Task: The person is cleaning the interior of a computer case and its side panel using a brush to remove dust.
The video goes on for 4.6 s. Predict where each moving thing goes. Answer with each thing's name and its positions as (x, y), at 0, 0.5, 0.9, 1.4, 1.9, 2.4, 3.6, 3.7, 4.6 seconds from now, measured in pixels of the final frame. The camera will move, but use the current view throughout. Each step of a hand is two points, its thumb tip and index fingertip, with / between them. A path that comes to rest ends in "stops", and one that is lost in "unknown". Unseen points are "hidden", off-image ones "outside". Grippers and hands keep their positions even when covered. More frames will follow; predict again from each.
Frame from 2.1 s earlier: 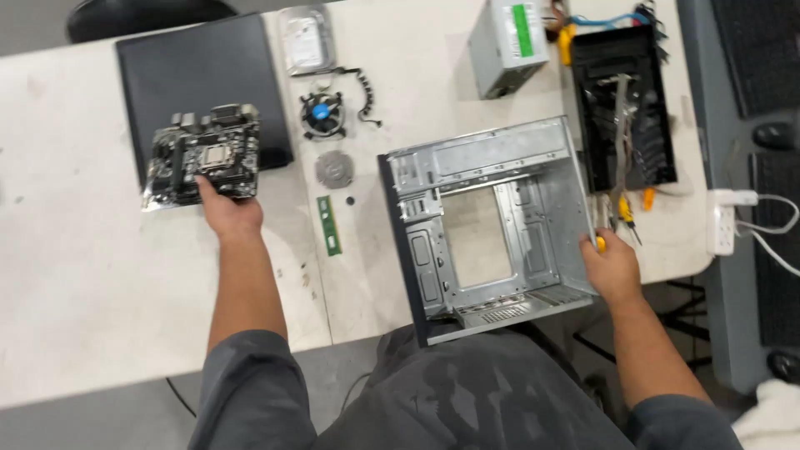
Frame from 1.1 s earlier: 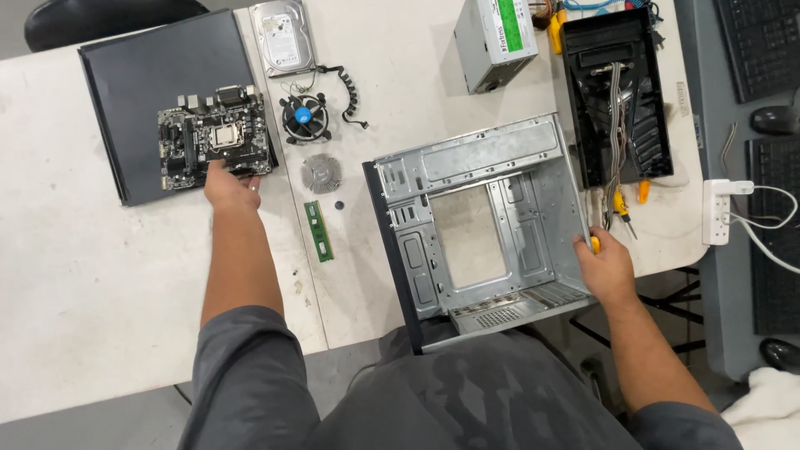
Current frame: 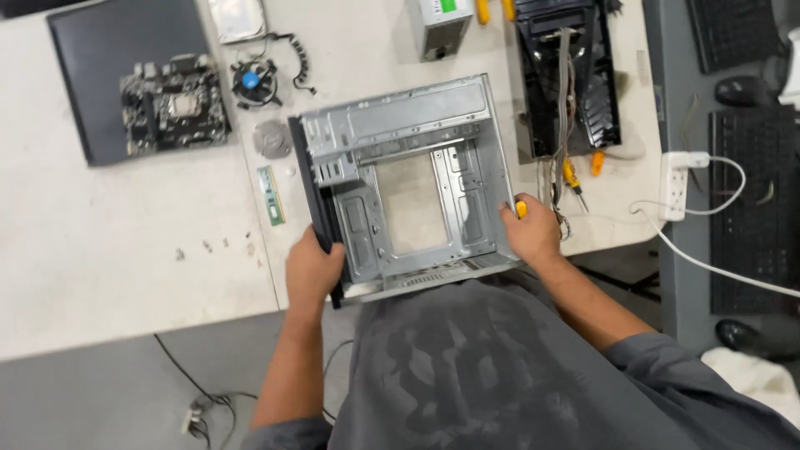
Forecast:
black metal computer case: (402, 190) (384, 159) (437, 156) (447, 168) (422, 155) (434, 144) (417, 124) (416, 125) (416, 130)
yellow-handled screwdriver: (521, 209) (490, 200) (503, 202) stops
paintbrush with orange handle: (598, 161) (598, 161) (598, 161) (596, 159) (599, 160) (628, 159) (680, 159) (695, 168) (679, 188)
small clear plastic bag: (625, 154) (625, 154) (625, 154) (625, 154) (614, 152) (600, 150) (612, 161) (623, 159) hidden
left hand: (335, 245)/(318, 230) (468, 245)/(439, 195) (492, 215)/(408, 152) (468, 203)/(406, 196) (411, 174)/(382, 165) (539, 261)/(537, 175) (491, 235)/(480, 167) (492, 234)/(480, 169) (644, 188)/(645, 181)
right hand: (504, 206)/(510, 209) (480, 195)/(490, 202) (530, 172)/(532, 161) (594, 170)/(597, 170) (594, 169)/(601, 174) (645, 168)/(656, 169) (747, 147)/(742, 122) (768, 149)/(729, 151) (776, 185)/(721, 168)

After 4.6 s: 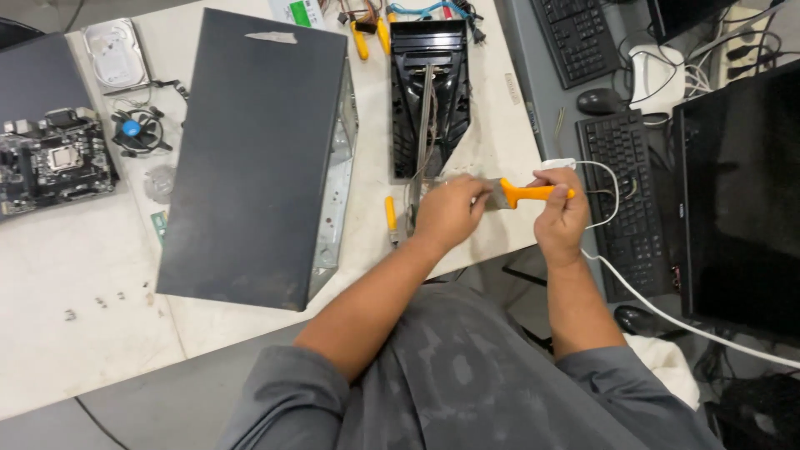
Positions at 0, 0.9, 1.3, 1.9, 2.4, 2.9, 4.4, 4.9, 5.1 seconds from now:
black metal computer case: (259, 160) (259, 160) (259, 160) (259, 160) (255, 162) (240, 156) (224, 159) (220, 167) (219, 166)
paintbrush with orange handle: (515, 194) (544, 187) (554, 138) (614, 119) (437, 212) (361, 91) (350, 267) (332, 280) (262, 291)
left hand: (488, 197)/(491, 190) (505, 175)/(510, 175) (484, 185)/(491, 176) (445, 239)/(448, 234) (241, 183)/(167, 159) (171, 170)/(105, 160) (133, 171)/(78, 157) (122, 171)/(72, 157) (113, 168)/(70, 156)
right hand: (570, 184)/(537, 174) (578, 186)/(537, 168) (597, 161)/(560, 149) (684, 148)/(653, 123) (477, 175)/(464, 192) (428, 100)/(397, 84) (369, 258)/(361, 261) (356, 269)/(348, 274) (343, 273)/(313, 273)

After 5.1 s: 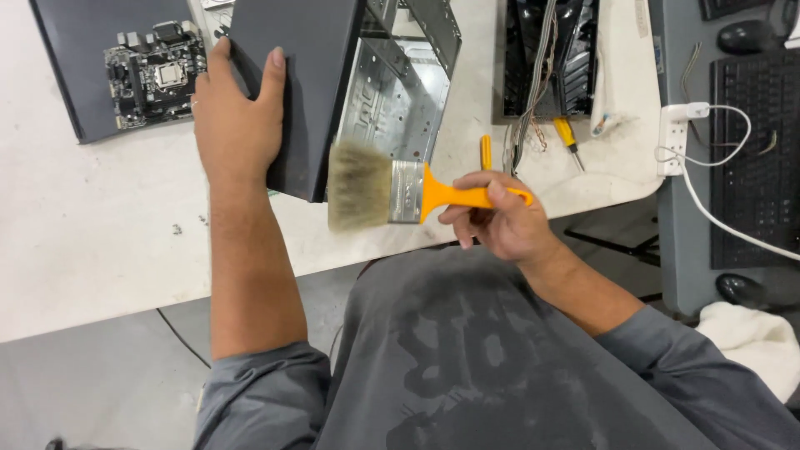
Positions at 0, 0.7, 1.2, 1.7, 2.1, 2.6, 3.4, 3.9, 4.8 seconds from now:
black metal computer case: (344, 75) (336, 78) (338, 70) (349, 62) (338, 67) (336, 67) (332, 60) (333, 61) (328, 54)
paintbrush with orange handle: (425, 193) (383, 183) (410, 113) (402, 104) (411, 122) (428, 88) (413, 102) (379, 79) (390, 116)
left hand: (275, 54)/(224, 43) (284, 68)/(226, 50) (300, 75)/(239, 60) (306, 69)/(243, 53) (265, 56)/(220, 47) (285, 65)/(235, 56) (260, 50)/(213, 51) (276, 56)/(222, 51) (272, 55)/(225, 53)
right hand: (492, 187)/(455, 187) (394, 178)/(387, 180) (415, 136)/(411, 117) (415, 130)/(410, 109) (427, 156)/(428, 144) (438, 89)/(430, 97) (429, 104)/(420, 101) (378, 100)/(383, 85) (401, 148)/(402, 125)

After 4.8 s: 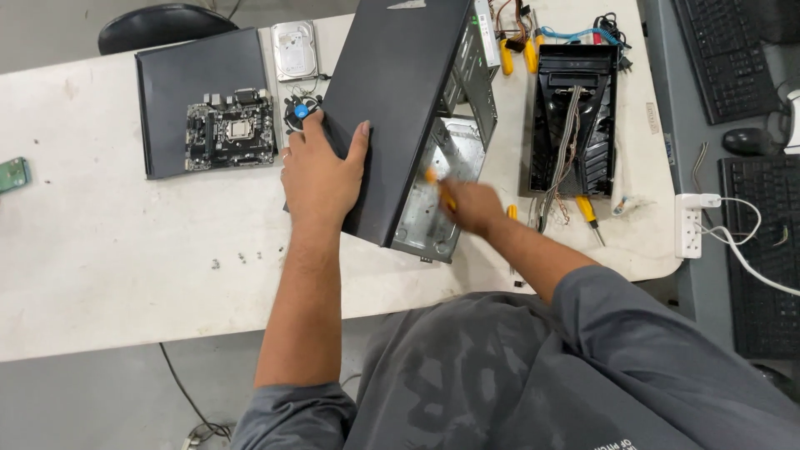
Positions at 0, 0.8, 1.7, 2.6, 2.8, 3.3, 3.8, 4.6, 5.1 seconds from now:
black metal computer case: (398, 125) (407, 129) (412, 131) (446, 147) (446, 145) (432, 141) (429, 138) (437, 139) (439, 136)
paintbrush with orange handle: (434, 179) (456, 176) (457, 198) (484, 195) (442, 244) (424, 249) (405, 210) (394, 232) (407, 214)
left hand: (364, 124)/(320, 118) (407, 143)/(361, 119) (392, 137)/(350, 112) (431, 158)/(381, 118) (429, 160)/(381, 117) (400, 136)/(357, 101) (380, 122)/(349, 93) (389, 117)/(350, 95) (391, 117)/(352, 94)
right hand: (441, 207)/(443, 187) (462, 203)/(456, 184) (473, 201)/(465, 196) (482, 203)/(483, 188) (448, 253)/(434, 236) (444, 259)/(429, 245) (409, 219)/(389, 200) (389, 238)/(372, 222) (403, 218)/(386, 197)

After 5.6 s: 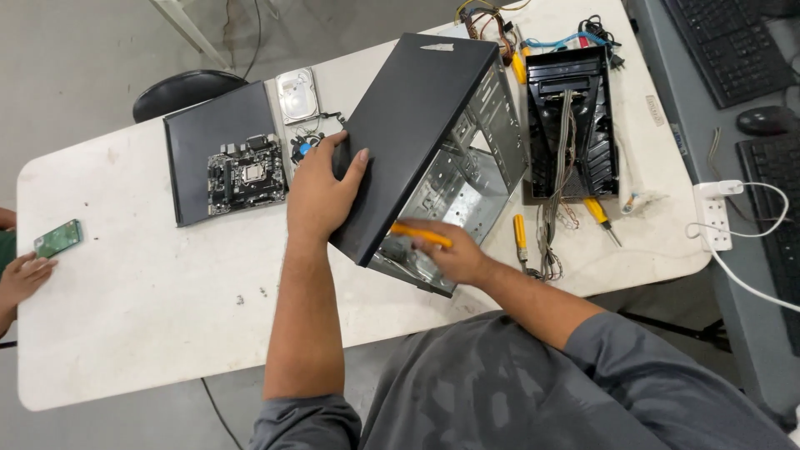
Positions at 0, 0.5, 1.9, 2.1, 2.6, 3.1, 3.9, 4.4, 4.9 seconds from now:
paintbrush with orange handle: (406, 231) (399, 245) (464, 190) (432, 258) (433, 266) (522, 120) (545, 118) (549, 113) (533, 221)
left hand: (366, 149)/(344, 137) (368, 153)/(345, 139) (385, 166)/(356, 146) (387, 168)/(357, 150) (379, 160)/(350, 143) (370, 149)/(342, 135) (377, 157)/(349, 138) (373, 156)/(349, 138) (366, 153)/(338, 136)
right hand: (412, 238)/(398, 221) (426, 263)/(427, 272) (442, 213)/(452, 220) (431, 263)/(433, 262) (447, 269)/(447, 265) (546, 158)/(536, 110) (572, 146)/(559, 131) (577, 146)/(555, 117) (554, 238)/(547, 223)

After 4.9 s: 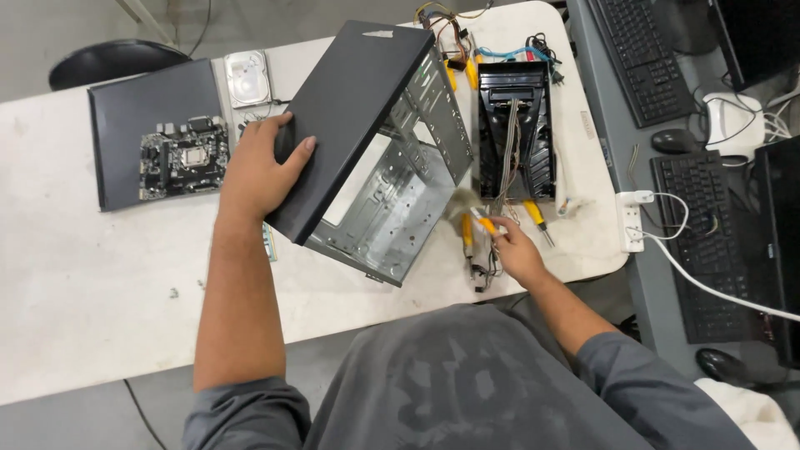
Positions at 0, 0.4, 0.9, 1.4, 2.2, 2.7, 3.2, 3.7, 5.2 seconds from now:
black metal computer case: (369, 150) (360, 160) (360, 206) (351, 227) (290, 210) (306, 198) (314, 194) (326, 196) (339, 214)
paintbrush with orange handle: (479, 217) (506, 190) (498, 154) (478, 199) (420, 244) (357, 243) (307, 244) (354, 210) hidden
left hand: (315, 137)/(287, 118) (310, 183)/(283, 147) (333, 276)/(263, 222) (324, 296)/(256, 253) (234, 260)/(189, 230) (219, 234)/(191, 197) (227, 221)/(204, 184) (247, 235)/(218, 193) (276, 256)/(248, 197)
right hand: (497, 234)/(491, 220) (515, 232)/(518, 195) (520, 202)/(505, 178) (477, 196)/(474, 183) (449, 225)/(439, 230) (361, 240)/(360, 239) (324, 222)/(308, 235) (359, 204)/(350, 206) (343, 228)/(342, 233)

